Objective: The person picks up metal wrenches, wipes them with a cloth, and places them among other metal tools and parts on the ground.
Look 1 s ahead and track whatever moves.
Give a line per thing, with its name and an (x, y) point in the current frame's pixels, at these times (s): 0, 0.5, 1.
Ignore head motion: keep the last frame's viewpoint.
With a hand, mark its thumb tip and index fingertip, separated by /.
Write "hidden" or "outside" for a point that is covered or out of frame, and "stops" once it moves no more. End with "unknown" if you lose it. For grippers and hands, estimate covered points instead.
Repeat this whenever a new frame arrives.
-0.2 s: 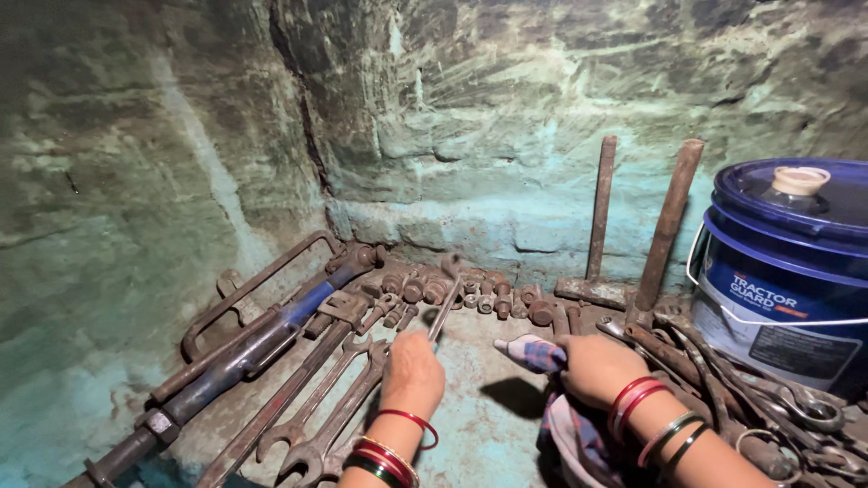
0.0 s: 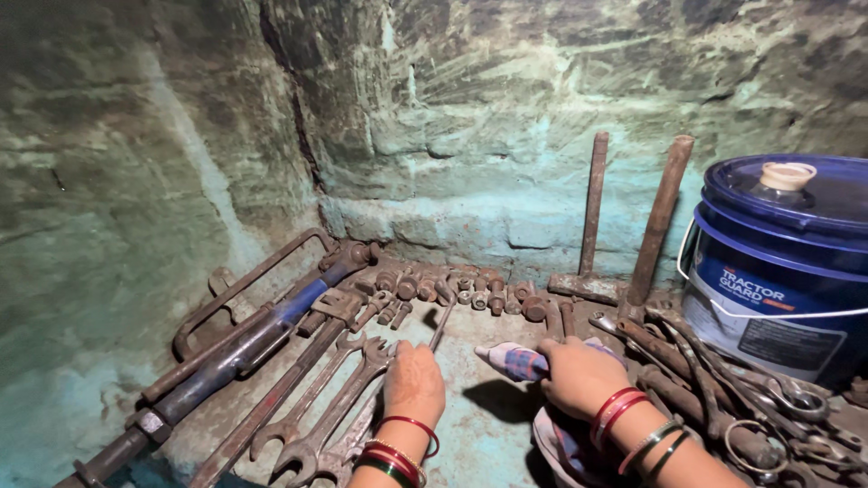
long metal ring wrench: (427, 355) (418, 379) (417, 397)
blue and pink checked cloth: (559, 404) (561, 412) (557, 427)
left hand: (425, 364)/(427, 363) (438, 359)/(438, 362) (534, 401)/(514, 359)
right hand: (546, 384)/(546, 356) (517, 407)/(520, 358) (545, 360)/(551, 348)

